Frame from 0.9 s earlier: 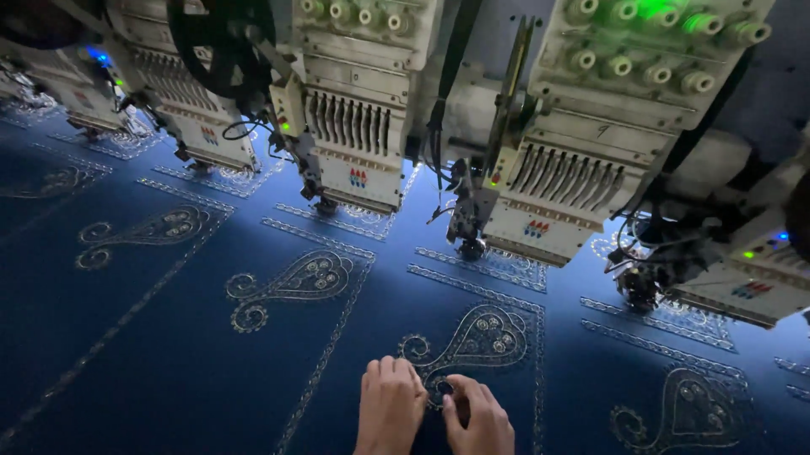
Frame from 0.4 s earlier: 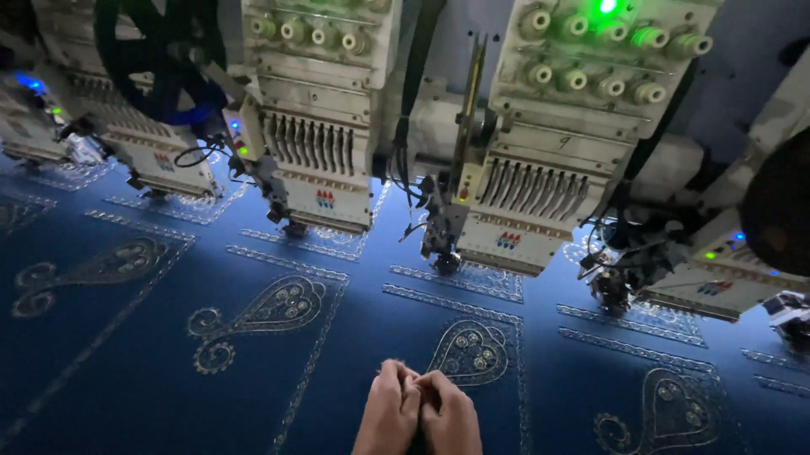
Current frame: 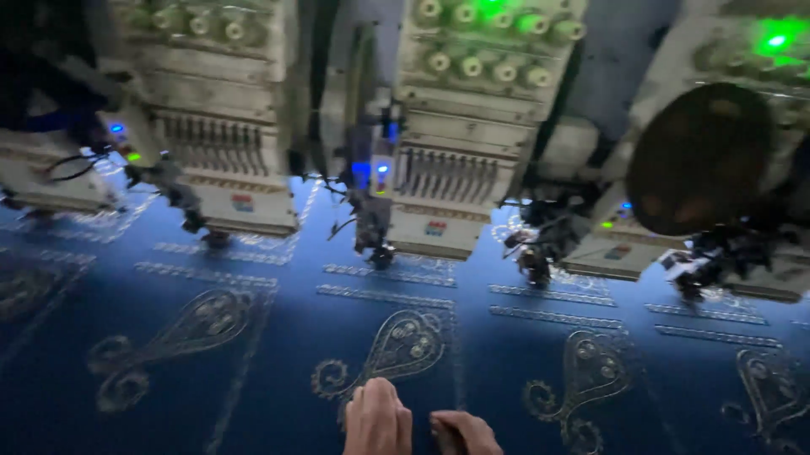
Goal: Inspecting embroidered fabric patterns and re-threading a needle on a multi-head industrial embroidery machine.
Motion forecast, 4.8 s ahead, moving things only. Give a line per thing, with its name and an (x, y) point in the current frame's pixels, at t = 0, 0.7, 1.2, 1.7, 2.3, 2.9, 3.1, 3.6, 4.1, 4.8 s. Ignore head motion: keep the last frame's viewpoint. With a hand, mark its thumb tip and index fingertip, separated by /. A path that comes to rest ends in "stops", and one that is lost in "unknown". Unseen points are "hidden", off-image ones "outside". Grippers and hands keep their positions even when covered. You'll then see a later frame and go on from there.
left hand: (395, 398)/(396, 419) (428, 428)/(421, 429) (430, 408)/(429, 423) (451, 392)/(452, 396) (455, 391)/(458, 397) (518, 399)/(521, 384) (513, 391)/(516, 396) (488, 358)/(492, 360) (508, 355)/(496, 361) (482, 361)/(486, 358)
right hand: (436, 423)/(428, 419) (483, 424)/(478, 415) (503, 417)/(500, 415) (482, 418)/(486, 400) (485, 437)/(486, 447) (552, 400)/(546, 403) (551, 402)/(548, 403) (548, 399)/(544, 401) (545, 398)/(544, 402) (542, 397)/(538, 397)

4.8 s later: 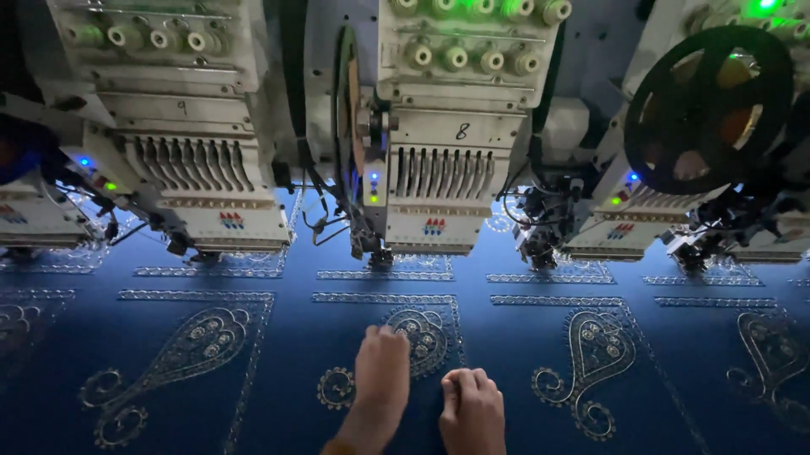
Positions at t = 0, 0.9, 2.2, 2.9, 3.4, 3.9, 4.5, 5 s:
left hand: (393, 352)/(397, 348) (408, 321)/(389, 350) (291, 402)/(279, 424) unknown

